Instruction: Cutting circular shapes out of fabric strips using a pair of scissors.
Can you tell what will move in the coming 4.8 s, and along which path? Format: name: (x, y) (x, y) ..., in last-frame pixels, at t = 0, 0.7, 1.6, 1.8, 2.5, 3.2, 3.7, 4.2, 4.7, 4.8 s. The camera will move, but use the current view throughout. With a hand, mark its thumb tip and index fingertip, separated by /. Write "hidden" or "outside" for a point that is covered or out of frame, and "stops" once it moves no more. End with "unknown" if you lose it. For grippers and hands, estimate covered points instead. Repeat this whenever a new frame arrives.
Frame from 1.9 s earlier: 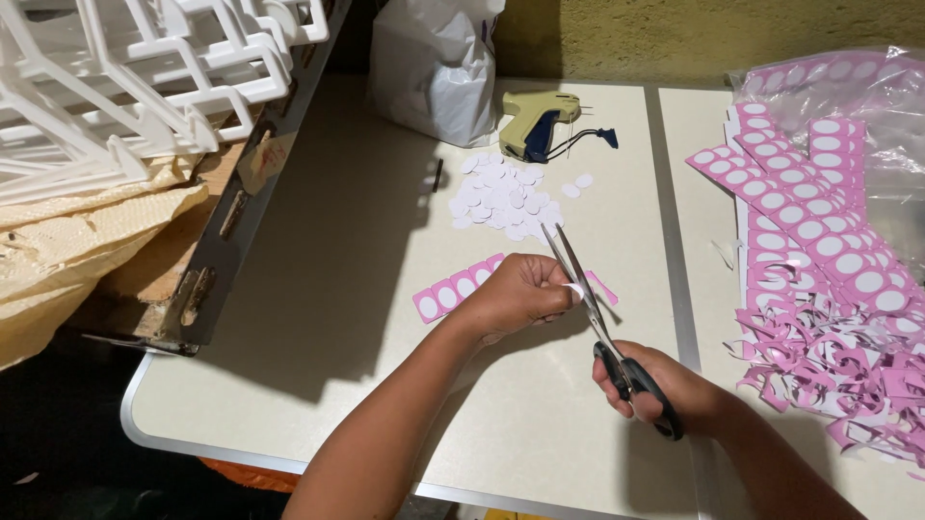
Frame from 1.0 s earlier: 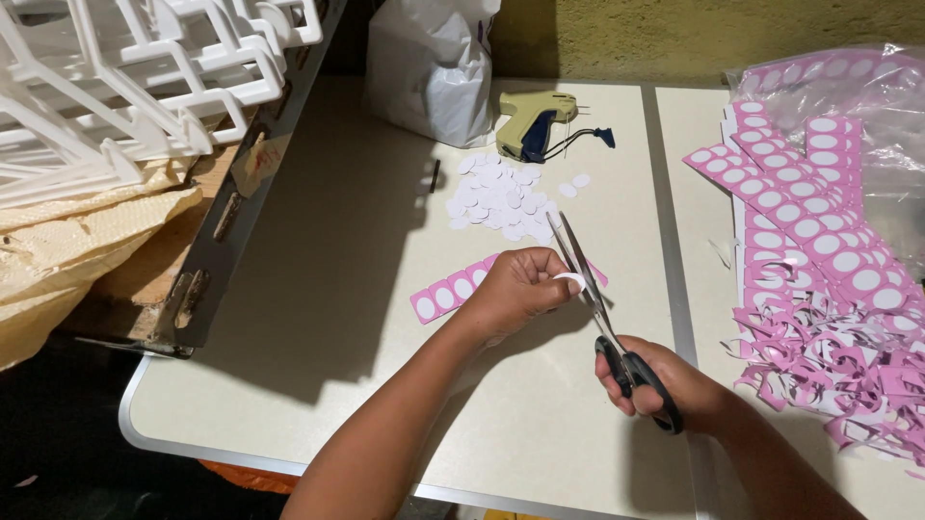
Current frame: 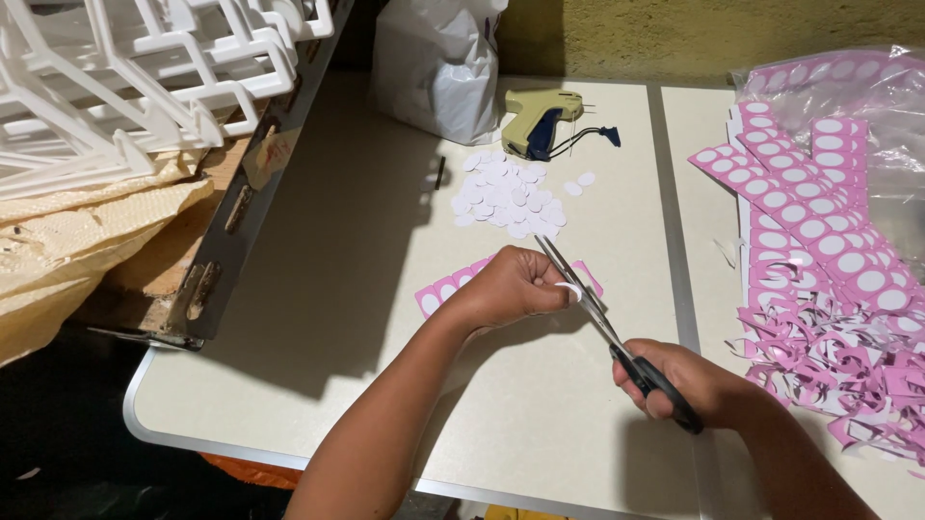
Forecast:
black-handled scissors: (608, 332) (631, 300) (640, 290) (646, 287) (650, 295) (655, 294) (622, 311) (586, 341) stops
pink strip with white ovals: (454, 287) (454, 287) (454, 287) (454, 287) (454, 287) (462, 295) (507, 270) (510, 279) (513, 288) (513, 289)
small white oval cutout: (571, 290) (574, 260) hidden hidden hidden hidden hidden hidden hidden hidden
thin pink trimming scrap: (588, 277) (565, 304) (565, 304) (565, 304) hidden hidden hidden hidden hidden hidden
left hand: (560, 303)/(560, 306) (567, 263)/(577, 264) (566, 310)/(557, 285) (567, 340)/(559, 309) (870, 377)/(849, 365) (483, 294)/(471, 257) (514, 286)/(499, 252) (529, 296)/(510, 265) (533, 305)/(517, 270) (532, 307)/(517, 272)
right hand: (649, 407)/(621, 385) (645, 338)/(620, 347) (644, 322)/(616, 338) (649, 305)/(619, 328) (656, 287)/(613, 324) (646, 305)/(620, 334) (621, 329)/(605, 364) (631, 379)/(592, 393) (618, 391)/(590, 395) (626, 387)/(589, 396)

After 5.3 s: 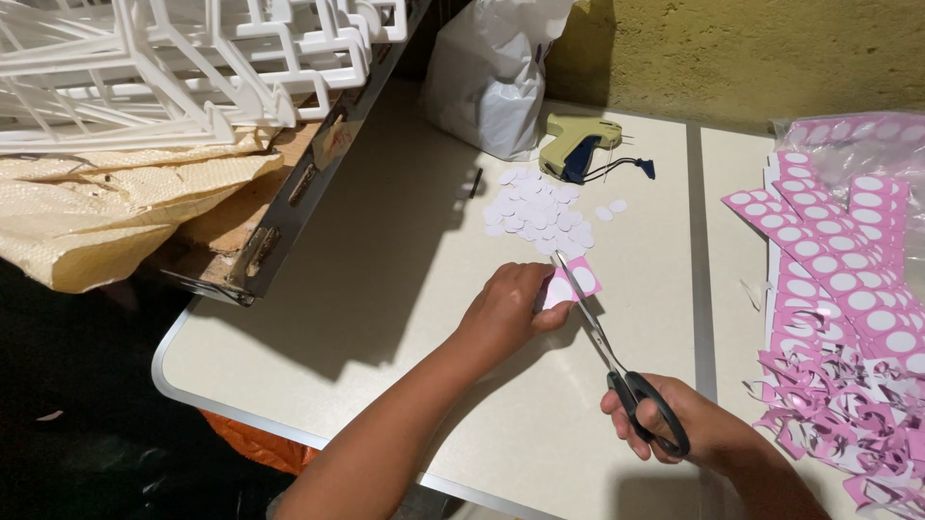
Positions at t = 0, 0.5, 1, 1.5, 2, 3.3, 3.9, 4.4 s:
black-handled scissors: (608, 355) (605, 353) (609, 350) (648, 322) (650, 324) (645, 323) (642, 323) (638, 327)
pink strip with white ovals: (556, 287) (556, 286) (555, 290) (486, 307) stops
pink piece with a single white oval: hidden hidden (580, 286) (580, 286) hidden (582, 278) (607, 248) (618, 262)
left hand: (569, 312)/(556, 281) (565, 310)/(550, 280) (565, 308)/(546, 279) (535, 305)/(518, 283) (580, 293)/(578, 297) (584, 290)/(578, 271) (591, 253)/(592, 248) (610, 272)/(605, 274)
right hand: (658, 399)/(610, 409) (619, 391)/(612, 411) (619, 387)/(621, 408) (651, 337)/(632, 373) (653, 338)/(633, 376) (648, 341)/(631, 375) (665, 361)/(610, 370) (671, 385)/(602, 372)

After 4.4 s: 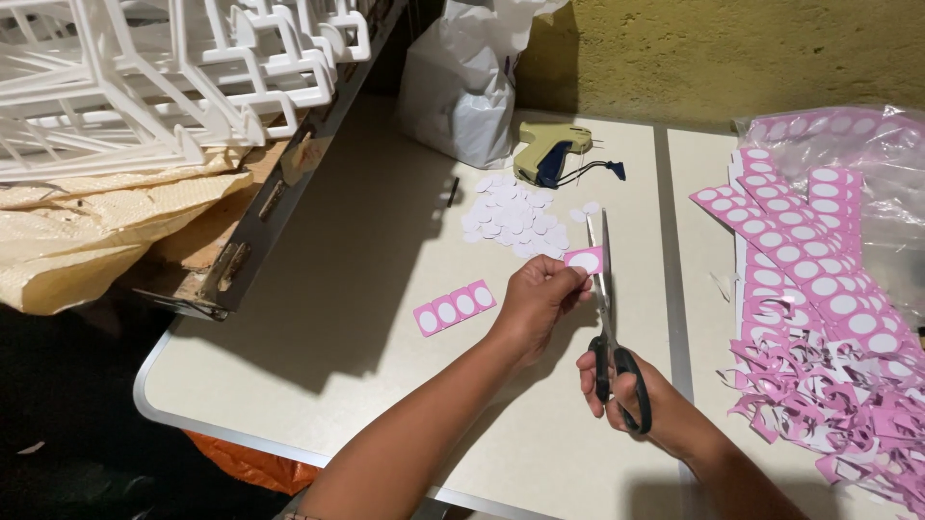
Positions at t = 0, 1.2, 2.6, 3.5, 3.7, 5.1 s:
left hand: (578, 273)/(573, 274) (578, 276)/(573, 280) (589, 290)/(579, 288) (591, 293)/(584, 294) (591, 291)/(582, 294) (592, 281)/(596, 283)
right hand: (637, 377)/(578, 370) (643, 364)/(591, 372) (654, 382)/(586, 378) (670, 384)/(588, 372) (664, 380)/(590, 371) (643, 377)/(593, 369)

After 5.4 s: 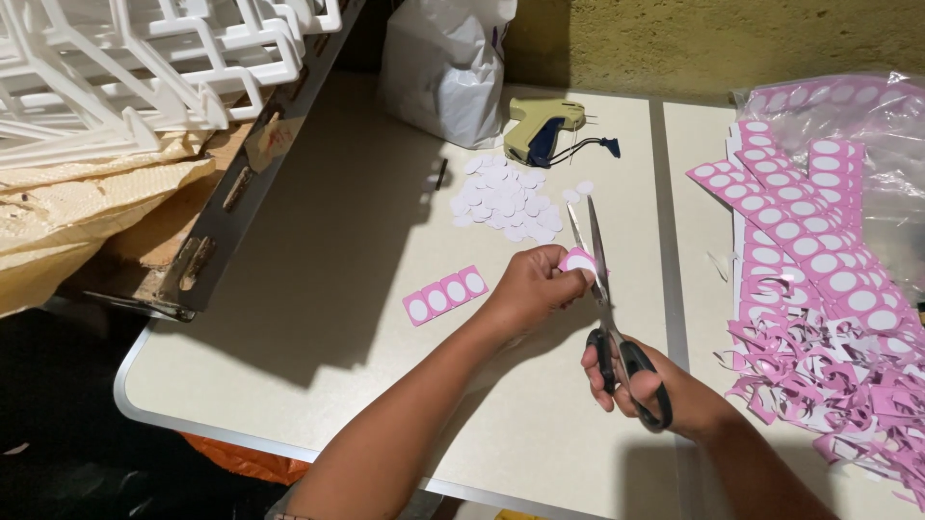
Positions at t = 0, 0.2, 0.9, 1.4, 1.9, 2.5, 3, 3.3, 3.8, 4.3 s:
pink piece with a single white oval: (578, 263) (578, 265) (572, 266) (565, 271) (559, 274) (574, 254) (577, 269) (575, 268) (571, 269) (563, 274)
left hand: (586, 279)/(586, 283) (587, 281)/(590, 281) (578, 283)/(576, 284) (572, 288)/(557, 289) (563, 291)/(548, 292) (584, 266)/(572, 278) (584, 283)/(579, 286) (583, 282)/(575, 287) (573, 286)/(566, 286) (564, 290)/(551, 289)
right hand: (669, 377)/(585, 366) (664, 376)/(588, 367) (656, 376)/(591, 366) (653, 379)/(594, 373) (650, 384)/(596, 378) (654, 374)/(589, 366) (651, 377)/(586, 367) (657, 377)/(587, 369) (657, 377)/(591, 371) (645, 380)/(594, 377)

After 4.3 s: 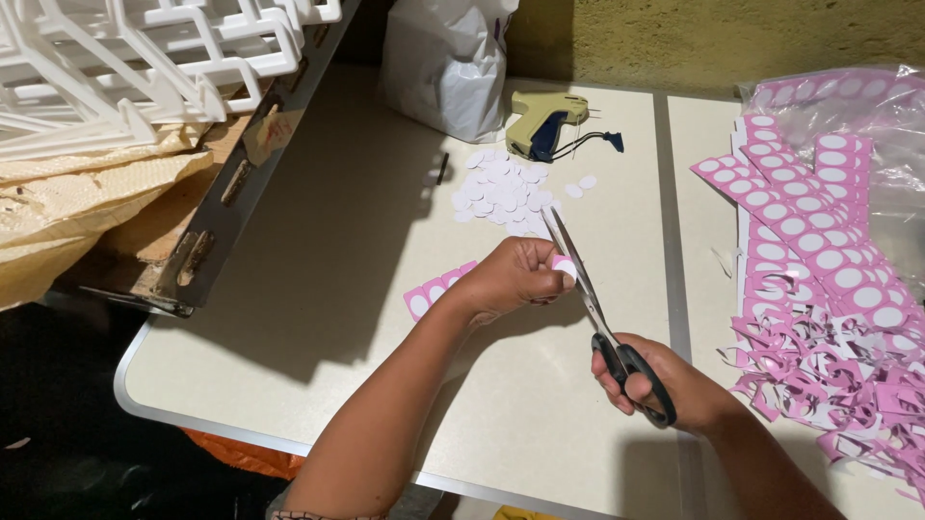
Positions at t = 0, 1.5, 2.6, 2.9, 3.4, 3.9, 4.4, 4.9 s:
pink piece with a single white oval: (564, 269) (584, 260) (571, 271) (566, 275) (568, 257) (582, 258) (582, 262) (575, 263)
left hand: (565, 285)/(551, 284) (588, 270)/(586, 278) (572, 282)/(560, 285) (562, 287)/(553, 291) (572, 272)/(572, 270) (589, 268)/(582, 280) (587, 274)/(569, 283) (580, 276)/(559, 282)
right hand: (647, 377)/(595, 373) (628, 370)/(584, 353) (646, 378)/(592, 368) (638, 387)/(595, 373) (612, 367)/(594, 361) (664, 373)/(583, 360) (664, 379)/(591, 360) (661, 375)/(593, 362)

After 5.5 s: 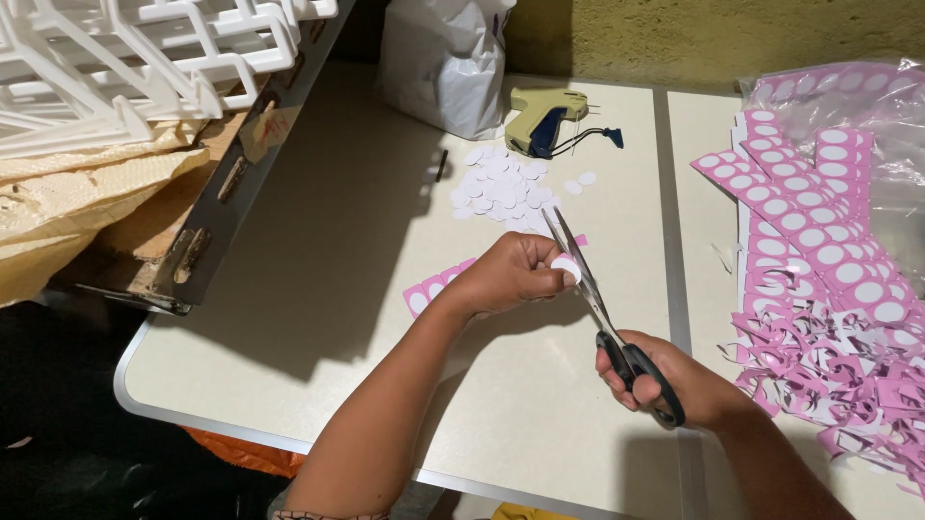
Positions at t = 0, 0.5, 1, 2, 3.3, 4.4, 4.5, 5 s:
pink piece with a single white oval: (567, 267) (558, 274) (551, 278) (584, 262) (571, 271) (567, 255) stops
left hand: (567, 282)/(546, 286) (557, 288)/(548, 289) (546, 294)/(529, 295) (587, 263)/(579, 277) (569, 277)/(558, 282) (566, 283)/(568, 275) (569, 270)/(568, 277) (564, 265)/(564, 266)
right hand: (655, 380)/(600, 371) (642, 385)/(601, 374) (650, 388)/(607, 382) (650, 377)/(589, 359) (641, 383)/(598, 367) (604, 352)/(599, 354) (604, 351)/(598, 353) (606, 354)/(610, 360)

